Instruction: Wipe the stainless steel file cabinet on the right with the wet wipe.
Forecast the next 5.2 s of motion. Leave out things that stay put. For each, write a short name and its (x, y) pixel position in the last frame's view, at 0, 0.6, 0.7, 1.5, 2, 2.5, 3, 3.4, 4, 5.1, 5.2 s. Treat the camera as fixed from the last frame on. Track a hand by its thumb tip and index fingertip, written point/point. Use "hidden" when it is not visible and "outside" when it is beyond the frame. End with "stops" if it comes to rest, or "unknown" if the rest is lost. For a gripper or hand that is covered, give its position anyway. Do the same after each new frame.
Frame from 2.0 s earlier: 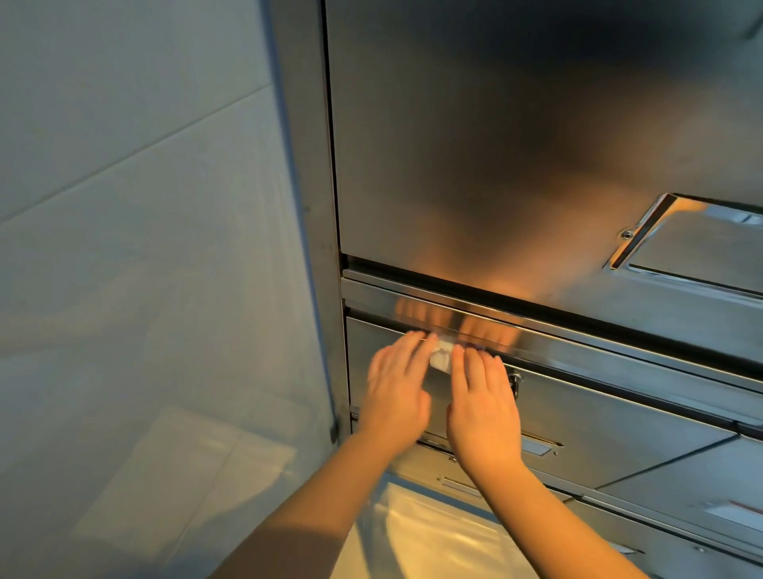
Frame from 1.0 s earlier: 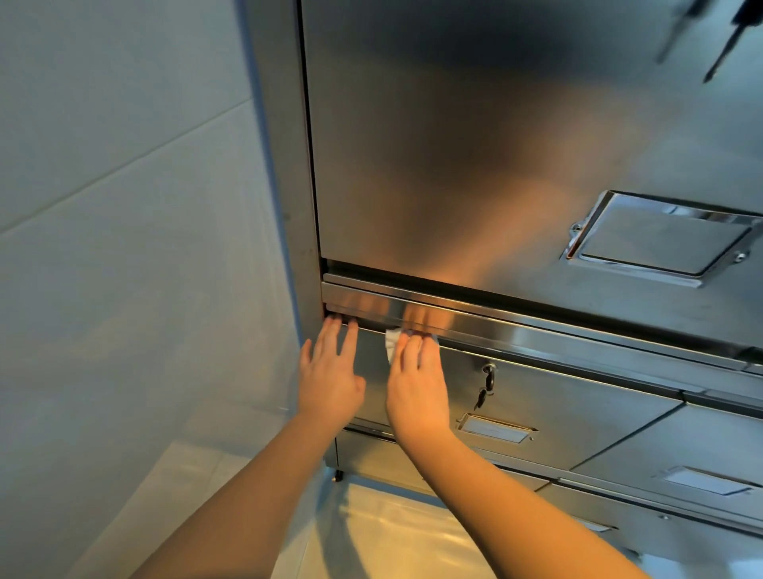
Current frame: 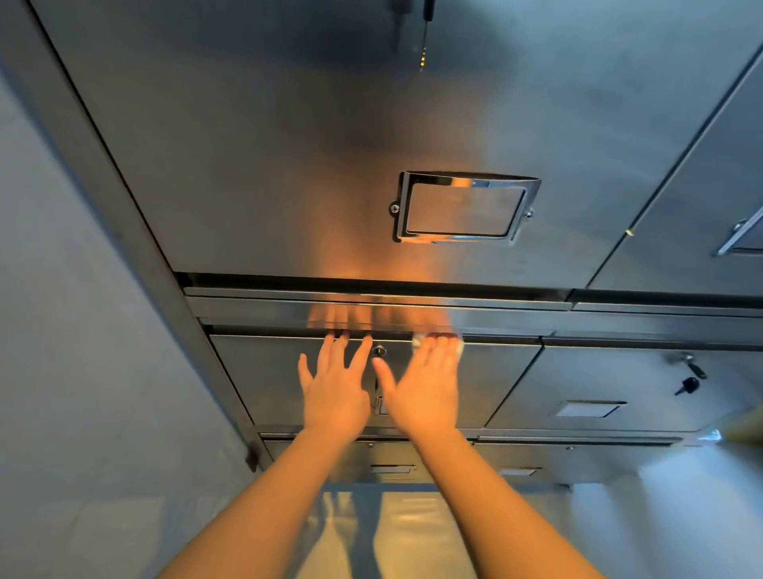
white wet wipe: (436, 341) (445, 344) (438, 343) (514, 341) (518, 342) (519, 345) (631, 344) (660, 346) (614, 346) outside outside
left hand: (359, 377)/(364, 325) (357, 383)/(363, 328) (357, 383)/(363, 327) (354, 392)/(365, 329) (355, 391)/(364, 328) (365, 389)/(363, 328) (533, 402)/(544, 347) (557, 389)/(551, 334) (553, 392)/(552, 334) (608, 394)/(589, 336) (632, 406)/(622, 344)
right hand: (381, 352)/(435, 331) (392, 354)/(444, 330) (387, 358)/(435, 330) (477, 339)/(523, 334) (480, 345)/(523, 334) (482, 348)/(527, 336) (598, 350)/(640, 342) (631, 343)/(662, 336) (586, 353)/(620, 333) outside outside

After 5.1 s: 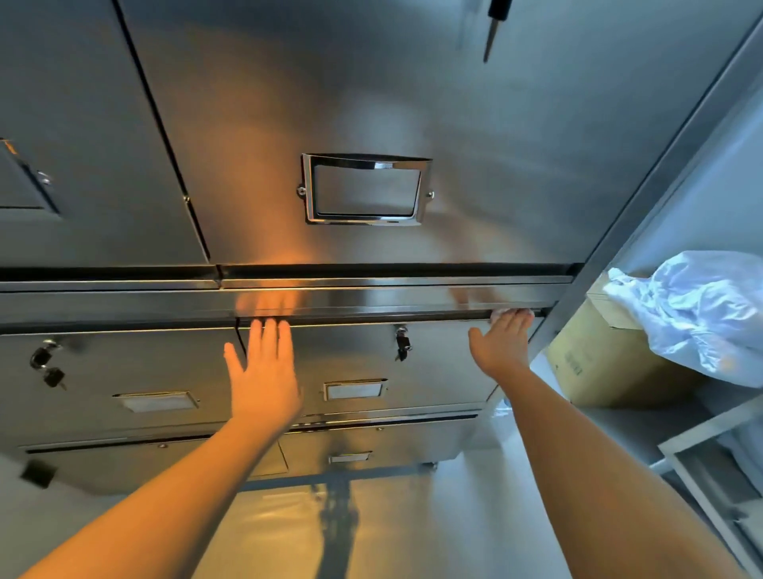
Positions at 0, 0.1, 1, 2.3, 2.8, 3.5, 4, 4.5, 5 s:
white wet wipe: (503, 316) (503, 315) (516, 315) (396, 320) (517, 314) (476, 316) (470, 316) (458, 324) (412, 405)
left hand: (305, 372)/(281, 314) (329, 381)/(314, 320) (334, 372)/(323, 313) (333, 377)/(325, 315) (332, 377)/(324, 315) (321, 377)/(323, 315) (326, 378)/(325, 316) (328, 373)/(320, 316) (316, 457)/(311, 401)
right hand: (474, 327)/(514, 309) (478, 327)/(517, 310) (494, 327)/(532, 309) (363, 338)/(399, 305) (492, 324)/(532, 310) (445, 331)/(488, 311) (450, 333)/(478, 308) (467, 331)/(463, 324) (418, 406)/(415, 396)

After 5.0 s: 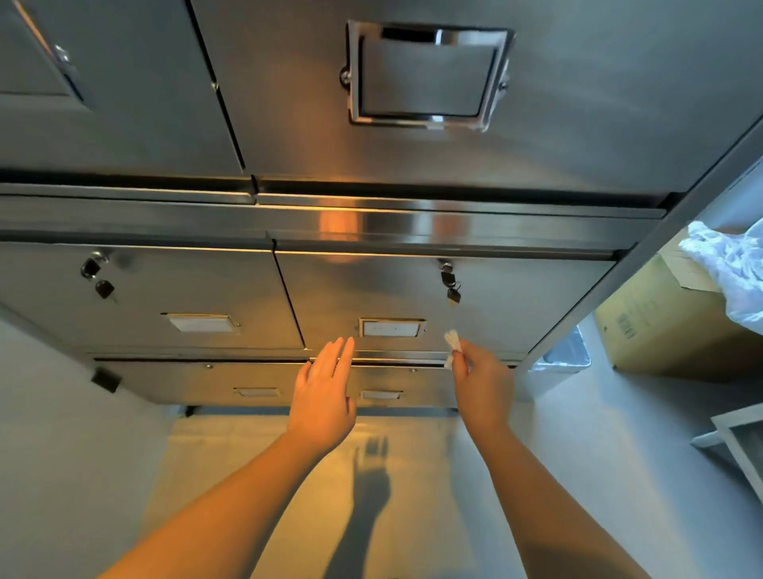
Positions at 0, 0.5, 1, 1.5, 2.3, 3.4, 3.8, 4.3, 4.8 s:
white wet wipe: (453, 346) (389, 391) (384, 367) (326, 365) (325, 371) (343, 357) (342, 355) (324, 359) (404, 356)
left hand: (350, 388)/(347, 332) (337, 420)/(329, 382) (322, 399)/(316, 367) (323, 390)/(313, 360) (321, 394)/(314, 360) (321, 394)/(314, 361) (320, 392)/(314, 361) (319, 389)/(313, 363) (359, 398)/(365, 369)
right hand: (460, 347)/(456, 338) (394, 394)/(394, 384) (388, 373)/(389, 365) (327, 367)/(328, 362) (333, 374)/(332, 363) (352, 384)/(344, 359) (350, 387)/(345, 358) (320, 385)/(319, 359) (403, 390)/(405, 358)

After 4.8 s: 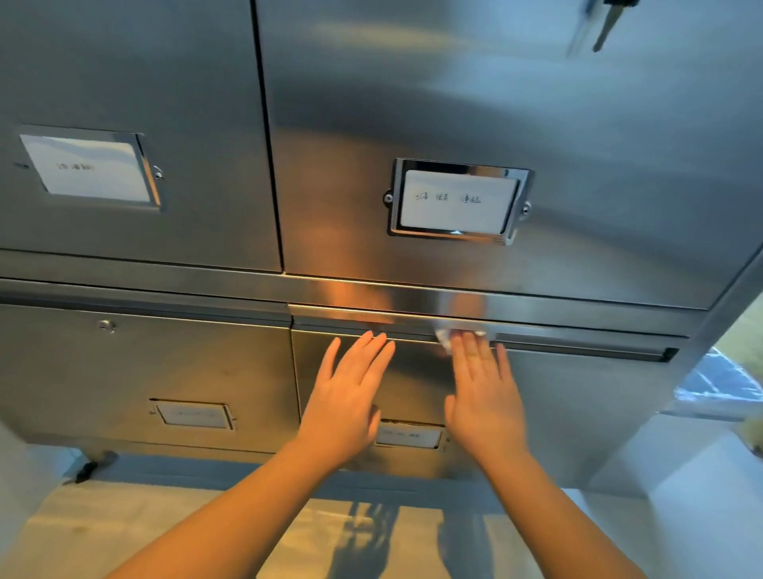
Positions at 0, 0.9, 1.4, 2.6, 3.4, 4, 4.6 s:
white wet wipe: (455, 338) (625, 351) (620, 354) (638, 353) (422, 336) (294, 323) (243, 314)
left hand: (372, 414)/(387, 346) (421, 404)/(425, 340) (422, 406)/(425, 340) (424, 407)/(423, 340) (311, 394)/(302, 325) (245, 399)/(252, 327) (180, 367)/(160, 303)
right hand: (454, 406)/(457, 341) (573, 394)/(612, 353) (542, 368)/(601, 340) (551, 366)/(606, 339) (359, 370)/(403, 318) (280, 394)/(288, 331) (250, 366)/(225, 310)

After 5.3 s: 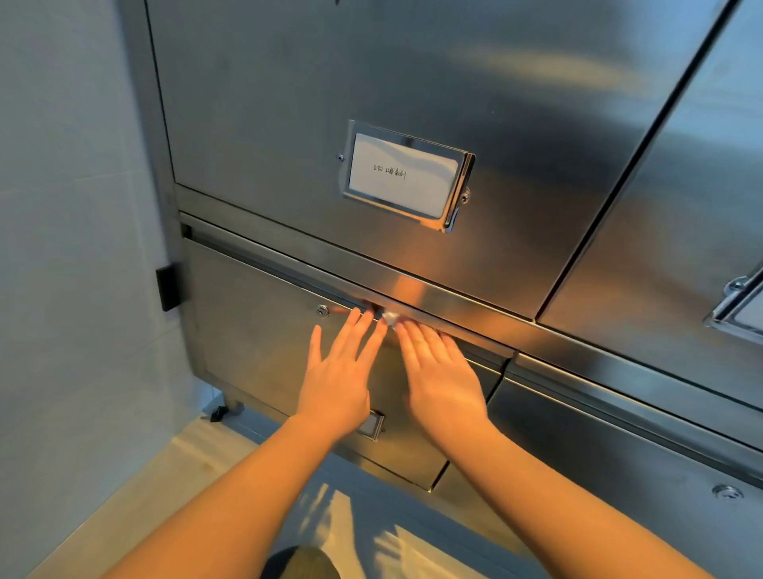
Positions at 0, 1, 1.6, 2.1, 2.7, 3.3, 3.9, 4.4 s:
white wet wipe: (395, 320) (380, 315) (384, 318) (294, 282) (196, 241) (315, 289) (182, 234) (286, 277)
left hand: (361, 377)/(378, 311) (377, 379)/(385, 315) (420, 375)/(407, 313) (362, 330)/(321, 278) (248, 288)/(220, 238) (342, 356)/(339, 289) (210, 275)/(204, 237) (304, 335)/(305, 273)
right hand: (407, 364)/(401, 308) (406, 368)/(385, 317) (449, 434)/(438, 371) (416, 365)/(393, 316) (413, 398)/(376, 331) (410, 401)/(381, 330) (391, 398)/(379, 326) (399, 393)/(380, 325)

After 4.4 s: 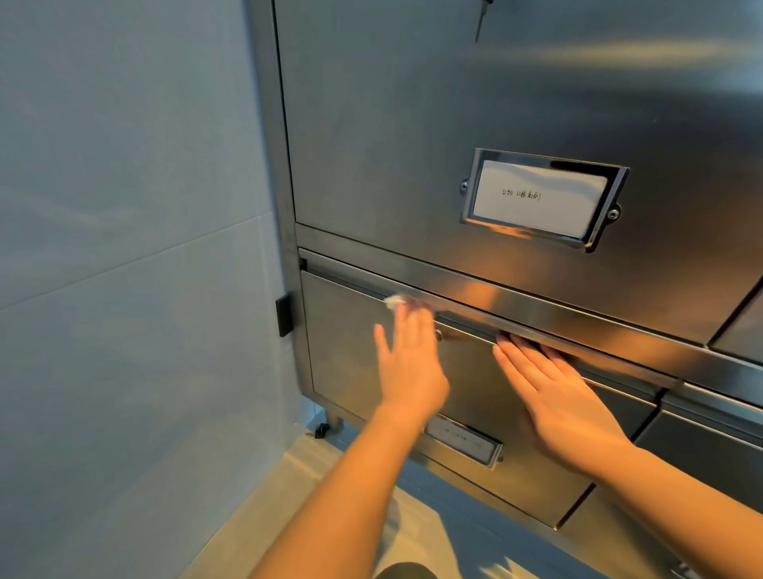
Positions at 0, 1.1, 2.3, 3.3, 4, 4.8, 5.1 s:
white wet wipe: (399, 303) (300, 267) (594, 373) (549, 358) (569, 367) outside hidden
left hand: (420, 361)/(417, 298) (325, 310)/(311, 264) (659, 455)/(622, 369) (580, 444)/(570, 368) (549, 393)/(561, 380) outside unknown
right hand: (524, 422)/(498, 349) (536, 434)/(495, 343) (707, 475)/(703, 409) (709, 475)/(697, 400) (683, 478)/(674, 399) outside unknown

